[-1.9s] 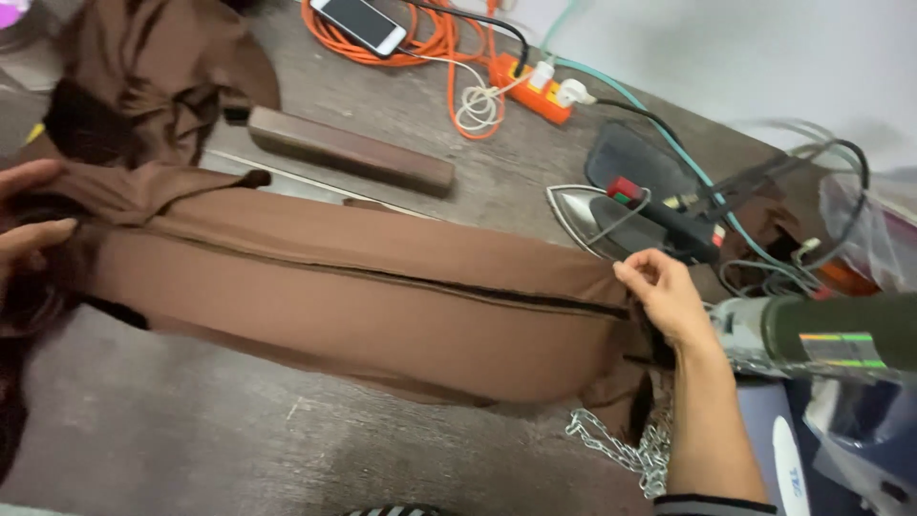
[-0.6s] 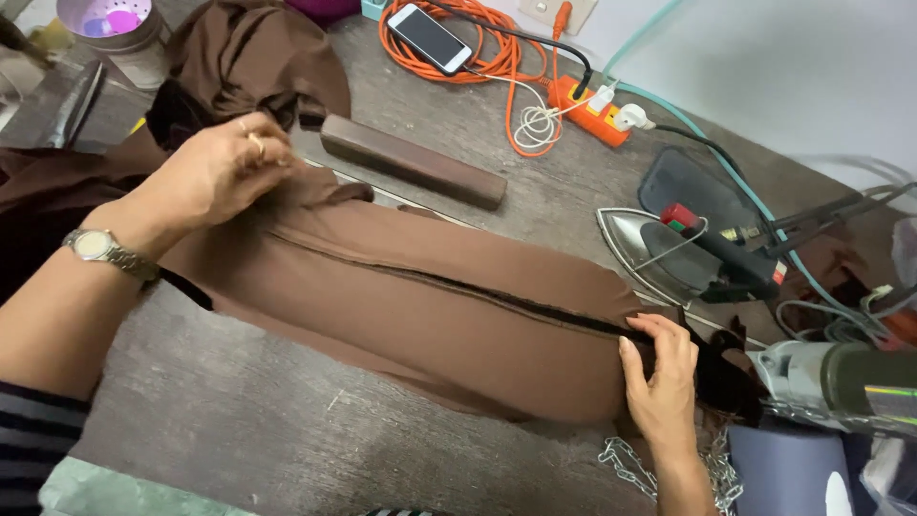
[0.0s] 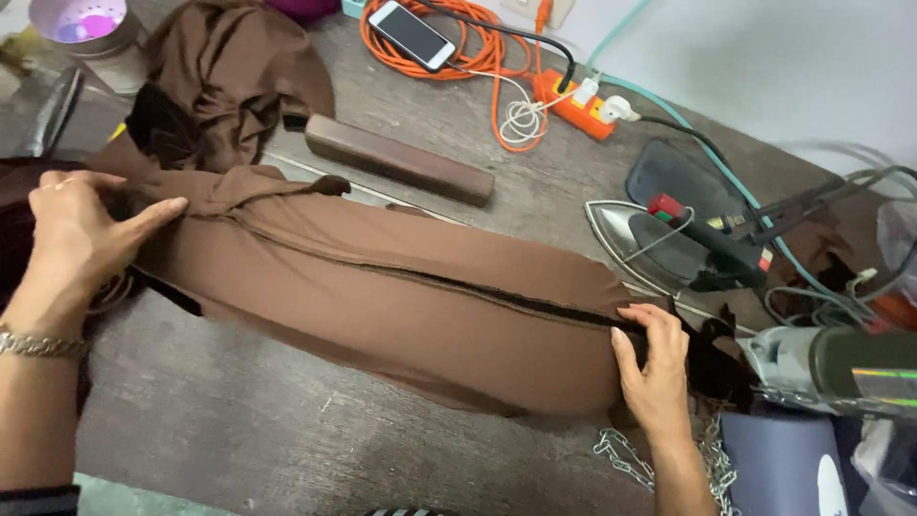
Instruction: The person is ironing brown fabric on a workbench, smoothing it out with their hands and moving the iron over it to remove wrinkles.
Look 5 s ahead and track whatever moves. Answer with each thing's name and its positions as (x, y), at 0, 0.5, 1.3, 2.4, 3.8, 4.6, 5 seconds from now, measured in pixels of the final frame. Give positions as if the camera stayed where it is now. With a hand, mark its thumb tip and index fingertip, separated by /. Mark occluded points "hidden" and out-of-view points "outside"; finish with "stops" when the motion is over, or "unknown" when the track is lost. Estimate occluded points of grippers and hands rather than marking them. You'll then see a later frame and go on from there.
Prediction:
brown fabric garment: (401, 298) (389, 296) (435, 297) (420, 304) (341, 330) (290, 306) (267, 301)
steam iron with red knob: (671, 248) (671, 248) (671, 248) (670, 251) (475, 312) (433, 326) (385, 308)
left hand: (183, 209)/(122, 188) (162, 193)/(133, 187) (407, 309)/(420, 268) (370, 310)/(392, 271) (336, 291)/(337, 259) (192, 239)/(214, 223) (182, 249)/(214, 219)
right hand: (618, 334)/(622, 314) (617, 332)/(621, 313) (645, 343)/(651, 314) (652, 226)/(692, 244) (451, 287)/(511, 307) (414, 300)/(467, 334) (358, 282)/(416, 309)

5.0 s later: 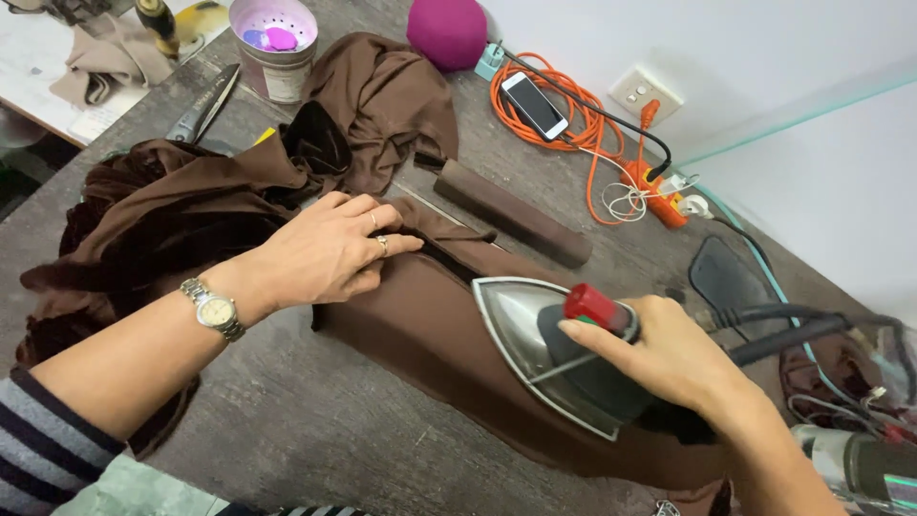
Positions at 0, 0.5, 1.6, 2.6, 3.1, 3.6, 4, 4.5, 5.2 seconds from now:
brown fabric garment: (444, 327) (425, 315) (420, 320) (427, 316) (427, 315) (425, 317) (427, 315) (426, 320) (416, 321)
steam iron with red knob: (573, 355) (550, 339) (541, 338) (542, 333) (542, 333) (541, 333) (541, 330) (525, 325) (490, 289)
left hand: (377, 266)/(411, 244) (383, 232)/(384, 235) (506, 235)/(516, 235) (386, 222)/(372, 200) (394, 240)/(399, 206) (415, 241)/(401, 208) (408, 234)/(399, 202) (399, 238)/(389, 207) (369, 217)/(353, 193)
right hand: (570, 330)/(616, 363) (544, 315)/(590, 351) (531, 315)/(580, 339) (536, 310)/(590, 340) (537, 311)/(588, 342) (536, 310)/(588, 341) (536, 309)/(586, 337) (520, 304)/(563, 323) (476, 264)/(535, 288)

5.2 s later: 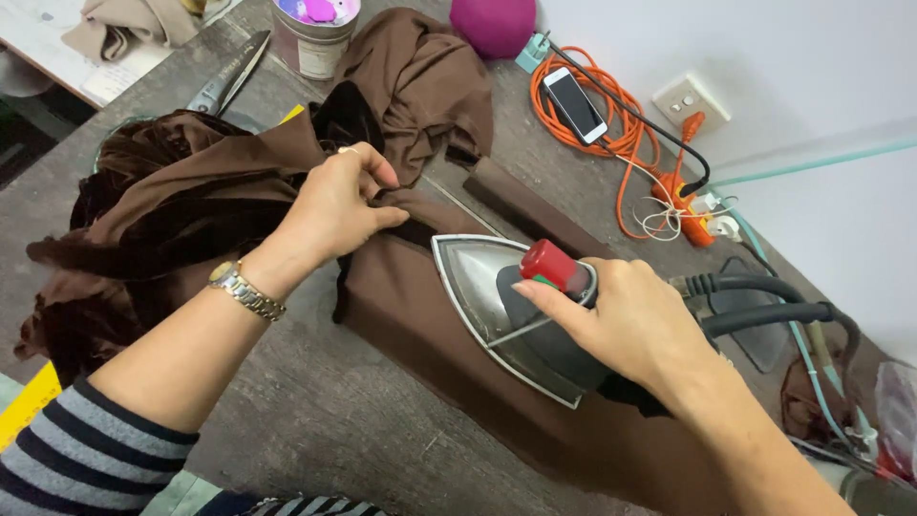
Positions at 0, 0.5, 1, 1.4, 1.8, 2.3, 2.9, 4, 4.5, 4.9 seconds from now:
brown fabric garment: (437, 327) (450, 351) (461, 362) (474, 358) stops
steam iron with red knob: (533, 315) (509, 300) (500, 293) (489, 278) (498, 284) (490, 280) (476, 280) (631, 384) (793, 399) (774, 341)
long brown wooden block: (536, 212) (536, 212) (536, 212) (536, 212) (536, 212) (536, 212) (536, 212) (536, 212) (515, 215) (504, 214)
left hand: (403, 217)/(388, 191) (381, 177)/(364, 181) (351, 210)/(347, 192) (288, 190)/(292, 174) (202, 211)/(218, 194) (220, 211)/(234, 192) (225, 201)/(237, 168) (509, 169)/(516, 162) (514, 211)/(521, 203) (488, 223)/(515, 212)
right hand: (522, 288)/(580, 319) (488, 263)/(560, 304) (485, 249)/(556, 284) (467, 218)/(539, 252) (458, 242)/(561, 257) (446, 232)/(498, 224) (427, 224)/(502, 230) (633, 363)/(674, 389) (813, 353)/(827, 409) (788, 302)/(798, 347)

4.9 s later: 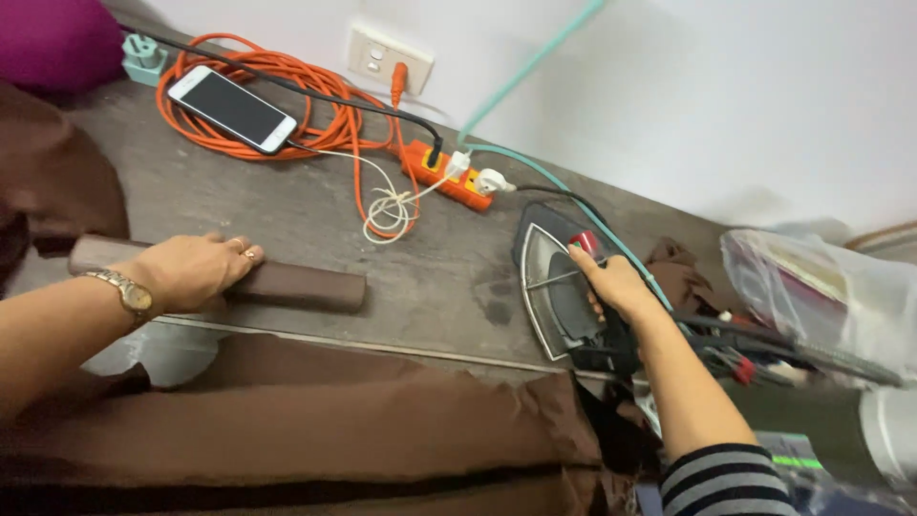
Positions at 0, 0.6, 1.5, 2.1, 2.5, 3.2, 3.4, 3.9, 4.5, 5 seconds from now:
brown fabric garment: (315, 437) (315, 437) outside (243, 508) (290, 491) (250, 497) (263, 508) (386, 509) (361, 469) (379, 487)
long brown wooden block: (222, 275) (202, 272) outside (204, 284) (229, 283) (242, 314) stops
left hand: (217, 291)/(250, 261) (185, 288)/(224, 256) outside (233, 310)/(253, 259) (234, 301)/(260, 262) outside outside outside (109, 415)/(55, 402) (107, 443)/(103, 421)
right hand: (568, 247)/(594, 293) (588, 277)/(604, 299) outside/(552, 506) (600, 510)/(588, 493) (570, 482)/(566, 439) (586, 467)/(593, 466) (611, 493)/(619, 489) outside (479, 390)/(484, 395) (563, 378)/(569, 376)

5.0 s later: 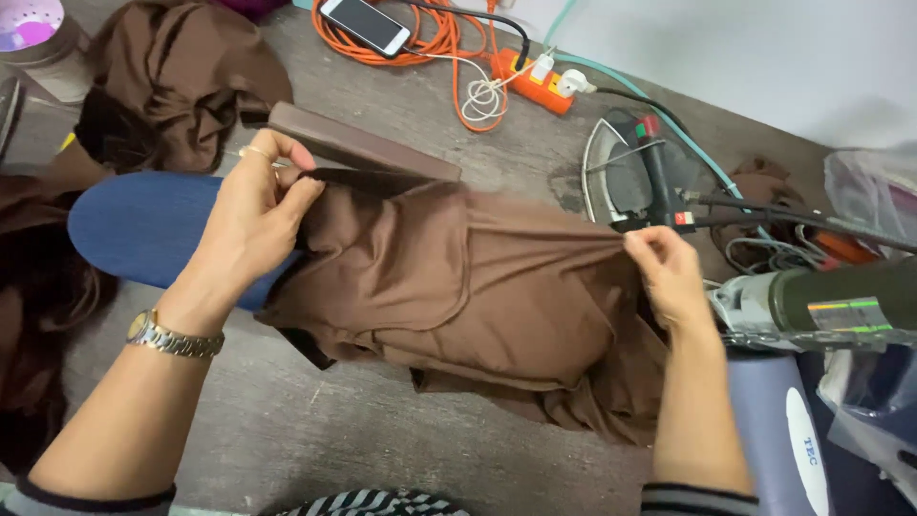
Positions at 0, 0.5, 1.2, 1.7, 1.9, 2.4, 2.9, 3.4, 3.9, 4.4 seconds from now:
brown fabric garment: (466, 294) (543, 310) (498, 315) (489, 306) (489, 305) (491, 304) (497, 300) (497, 309) (486, 308) (494, 305)
left hand: (307, 186)/(306, 171) (403, 170)/(404, 157) (426, 223)/(439, 206) (420, 222)/(432, 201) (398, 215)/(422, 198) (418, 218)/(419, 182) (440, 278)/(433, 216) (416, 275)/(391, 263) (421, 247)/(402, 216) (402, 230)/(396, 215)
right hand: (627, 237)/(632, 238) (830, 314)/(838, 319) (538, 315)/(552, 300) (554, 266)/(566, 245) (560, 257)/(565, 240) (561, 262)/(567, 238) (540, 291)/(551, 247) (503, 309)/(518, 256) stops

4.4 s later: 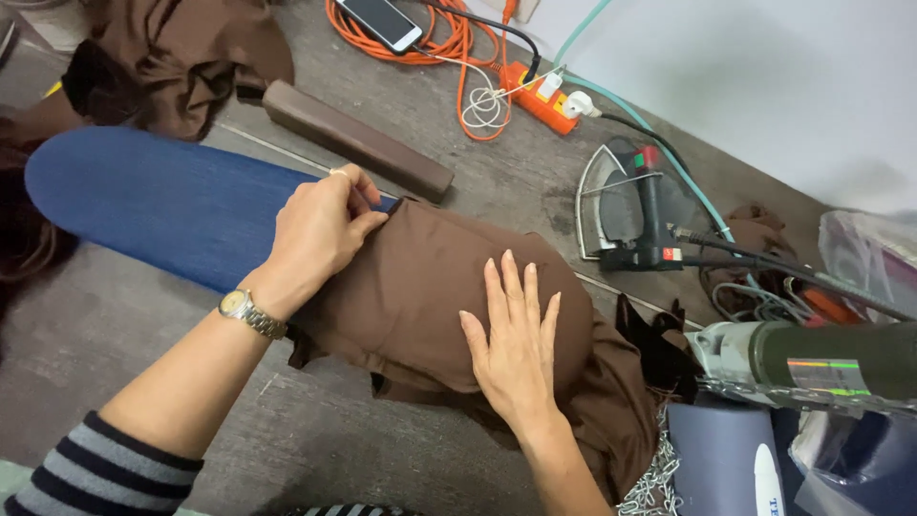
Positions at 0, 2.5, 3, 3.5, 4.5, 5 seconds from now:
brown fabric garment: (466, 315) (451, 336) stops
steam iron with red knob: (628, 208) (628, 208) (634, 219) (624, 163) (446, 267) (400, 220)
right hand: (465, 317)/(489, 266) (810, 221)/(837, 245) (638, 189)/(647, 207) (614, 158)/(646, 158) (458, 247)/(522, 261) (375, 170)/(460, 175)

